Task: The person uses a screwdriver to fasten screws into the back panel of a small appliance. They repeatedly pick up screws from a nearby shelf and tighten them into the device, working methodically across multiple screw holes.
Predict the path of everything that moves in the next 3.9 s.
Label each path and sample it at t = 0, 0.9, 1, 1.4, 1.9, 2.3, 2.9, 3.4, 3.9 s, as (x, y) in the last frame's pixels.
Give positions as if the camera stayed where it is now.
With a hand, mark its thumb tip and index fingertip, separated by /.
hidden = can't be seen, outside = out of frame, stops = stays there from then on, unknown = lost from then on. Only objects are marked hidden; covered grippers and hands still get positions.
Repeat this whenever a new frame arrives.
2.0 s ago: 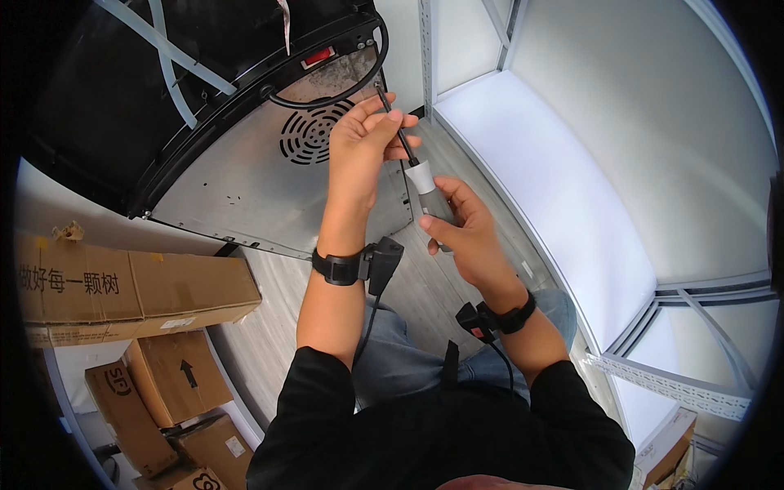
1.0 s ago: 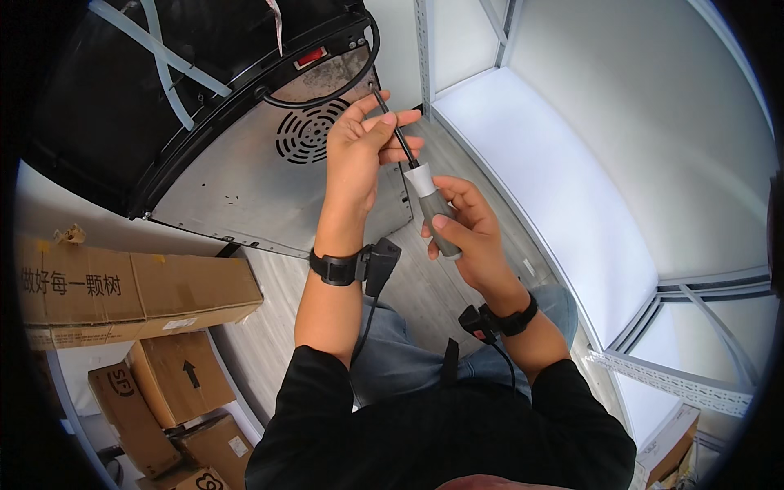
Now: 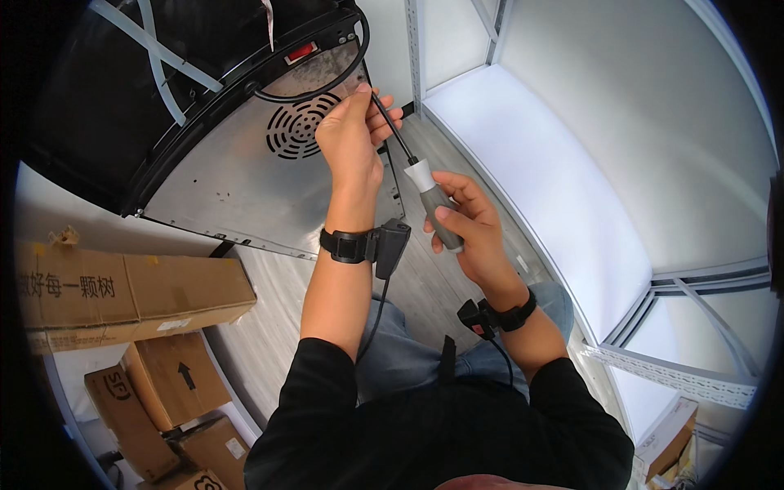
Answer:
gray and white screwdriver: (419, 174) (587, 253) (594, 256) (603, 246) (591, 251) (591, 255) (591, 243) (553, 226) (547, 218)
small metal screw: (369, 87) hidden hidden hidden hidden (630, 254) stops
left hand: (364, 87)/(377, 92) (577, 207)/(576, 214) (584, 207)/(583, 209) (591, 204)/(590, 204) (591, 196)/(594, 195) (587, 197)/(592, 192) (574, 182)/(577, 180) (530, 166)/(534, 158) (526, 163)/(535, 161)
right hand: (439, 209)/(434, 174) (589, 275)/(588, 259) (596, 275)/(595, 261) (603, 259)/(602, 252) (590, 262)/(590, 257) (590, 267)/(590, 262) (597, 266)/(594, 241) (563, 257)/(559, 229) (560, 245)/(553, 221)

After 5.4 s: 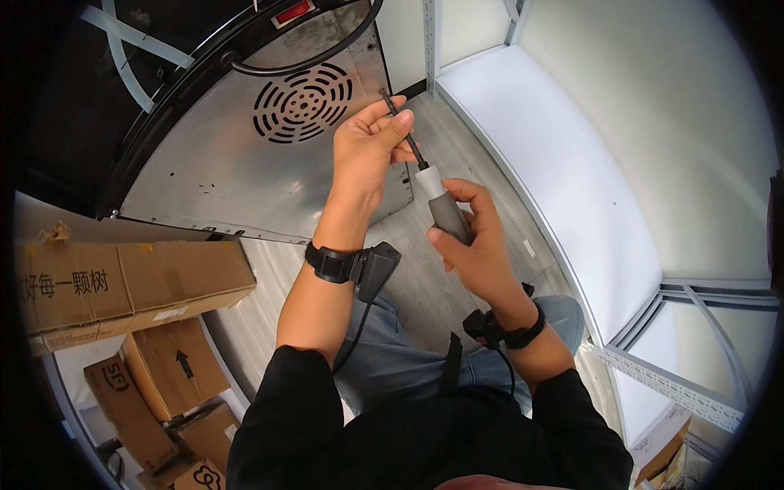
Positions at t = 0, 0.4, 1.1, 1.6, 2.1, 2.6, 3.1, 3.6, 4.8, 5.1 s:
gray and white screwdriver: (429, 179) (424, 182) (421, 185) (424, 184) (455, 202) (588, 245) (601, 261) (591, 260) (617, 258) (635, 281)
small metal screw: (382, 92) (384, 91) (385, 94) (381, 93) (413, 112) (588, 180) hidden hidden (642, 260) (642, 260)
left hand: (406, 113)/(406, 102) (400, 112)/(405, 101) (403, 117)/(404, 106) (409, 116)/(405, 106) (410, 116)/(421, 113) (581, 171)/(582, 177) (604, 197)/(602, 199) (598, 205)/(597, 204) (607, 208)/(607, 213) (621, 207)/(618, 203)
right hand: (440, 226)/(448, 183) (449, 226)/(442, 193) (435, 229)/(433, 195) (433, 231)/(436, 195) (468, 244)/(466, 211) (589, 272)/(586, 254) (600, 276)/(598, 268) (588, 270)/(586, 267) (621, 282)/(612, 265) (636, 291)/(628, 268)

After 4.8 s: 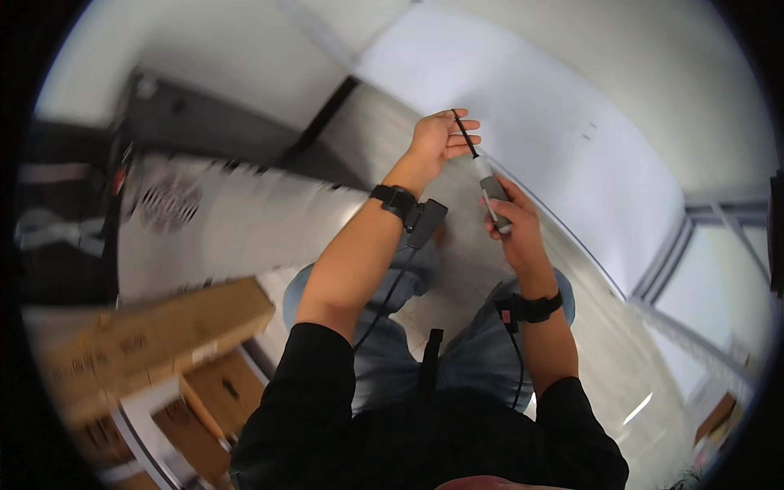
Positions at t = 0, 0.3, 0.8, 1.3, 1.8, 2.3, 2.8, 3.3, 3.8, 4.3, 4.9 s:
gray and white screwdriver: (483, 169) (492, 196) (348, 191) (340, 184) (337, 185) (340, 186) (345, 188) (340, 190) (347, 190) (352, 188) (356, 194)
small metal screw: hidden hidden (310, 131) (310, 131) (310, 131) (303, 132) (300, 134) (289, 140) (285, 142) (277, 146) (261, 158)
left hand: (450, 113)/(468, 116) (389, 120)/(405, 112) (306, 147)/(320, 132) (302, 143)/(317, 131) (301, 143)/(318, 130) (315, 143)/(321, 134) (313, 144)/(319, 133) (315, 147)/(320, 134) (319, 146)/(322, 136) (315, 148)/(320, 135) (299, 144)/(316, 136)
right hand: (497, 202)/(492, 180) (478, 214)/(466, 183) (370, 217)/(367, 193) (358, 211)/(357, 187) (356, 214)/(355, 188) (356, 222)/(356, 188) (356, 213)/(363, 190) (355, 214)/(355, 198) (355, 214)/(361, 192) (373, 205)/(366, 194) (379, 210)/(370, 199)

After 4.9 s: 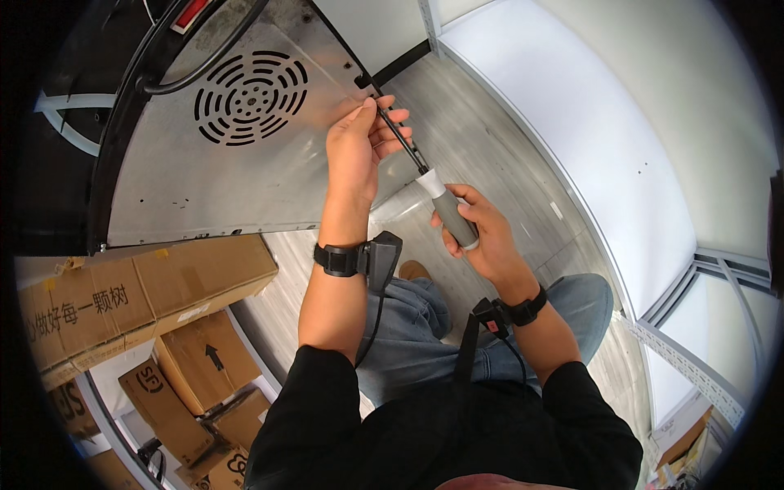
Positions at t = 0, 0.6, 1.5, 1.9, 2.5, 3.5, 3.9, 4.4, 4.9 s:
gray and white screwdriver: (429, 181) (508, 184) (620, 220) (618, 228) (594, 199) (510, 195) (513, 191) (513, 187) (506, 190)
small metal screw: (374, 99) (478, 99) (637, 177) (639, 174) (668, 205) stops
left hand: (371, 104)/(391, 101) (464, 97)/(480, 97) (622, 175)/(621, 173) (621, 170)/(622, 169) (586, 146)/(588, 150) (466, 126)/(482, 121) (466, 125)/(483, 118) (472, 123)/(489, 120) (491, 130)/(491, 126)
right hand: (465, 204)/(440, 191) (536, 211)/(515, 194) (620, 240)/(615, 229) (617, 247)/(613, 238) (598, 221)/(593, 210) (530, 221)/(513, 199) (534, 215)/(517, 196) (530, 215)/(518, 191) (514, 221)/(509, 193)

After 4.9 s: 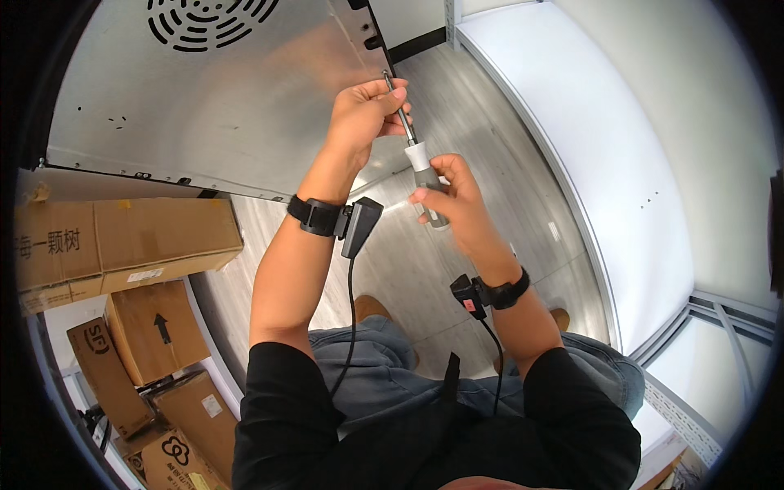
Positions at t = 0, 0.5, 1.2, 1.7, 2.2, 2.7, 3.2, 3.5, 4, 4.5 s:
gray and white screwdriver: (416, 154) (414, 158) (416, 158) (421, 158) (419, 160) (462, 164) (559, 174) (603, 246) (599, 269) (597, 263)
small metal screw: (385, 72) (388, 73) (389, 74) (389, 74) (388, 75) (447, 80) (589, 105) (620, 159) (647, 227) (657, 271)
left hand: (400, 87)/(406, 86) (407, 91)/(409, 90) (408, 96)/(409, 90) (400, 93)/(407, 87) (402, 88)/(407, 88) (430, 77)/(446, 78) (555, 92)/(561, 99) (624, 178)/(620, 178) (624, 205)/(624, 203) (619, 195)/(619, 196)
right hand: (421, 189)/(424, 161) (418, 196)/(417, 170) (418, 198)/(420, 169) (440, 188)/(419, 170) (422, 198)/(421, 170) (468, 194)/(460, 171) (562, 202)/(552, 186) (596, 263)/(593, 248) (590, 281)/(590, 270) (588, 275)/(588, 264)

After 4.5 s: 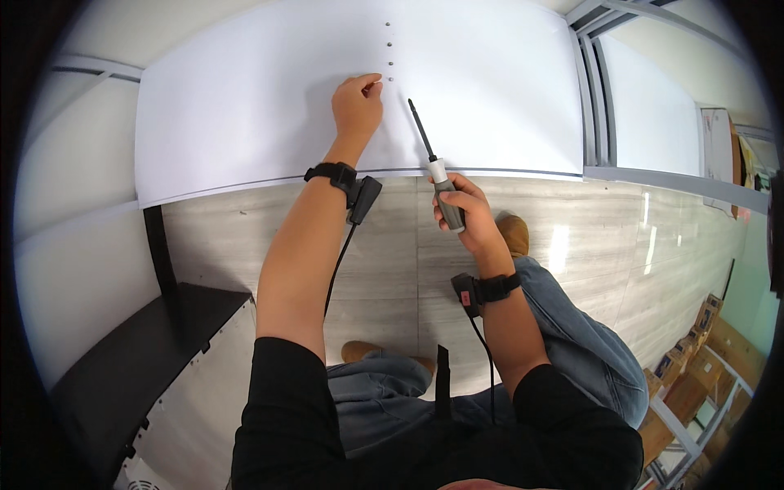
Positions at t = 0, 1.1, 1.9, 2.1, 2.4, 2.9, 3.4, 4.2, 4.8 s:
gray and white screwdriver: (437, 169) (294, 272) (291, 277) (291, 275) (293, 268) (294, 273) (296, 268) stops
left hand: (376, 84)/(378, 83) (236, 259)/(241, 242) (234, 260)/(242, 242) (232, 260)/(241, 245) (240, 249)/(243, 252) (241, 248)/(244, 244) (250, 246)/(247, 246) (253, 248)/(248, 244) (243, 250)/(246, 248)
right hand: (442, 194)/(432, 182) (314, 275)/(307, 275) (312, 276)/(305, 285) (310, 280)/(304, 279) (312, 291)/(314, 274) (314, 272)/(310, 287) (316, 287)/(313, 265) (323, 284)/(317, 266) (324, 290)/(314, 272)

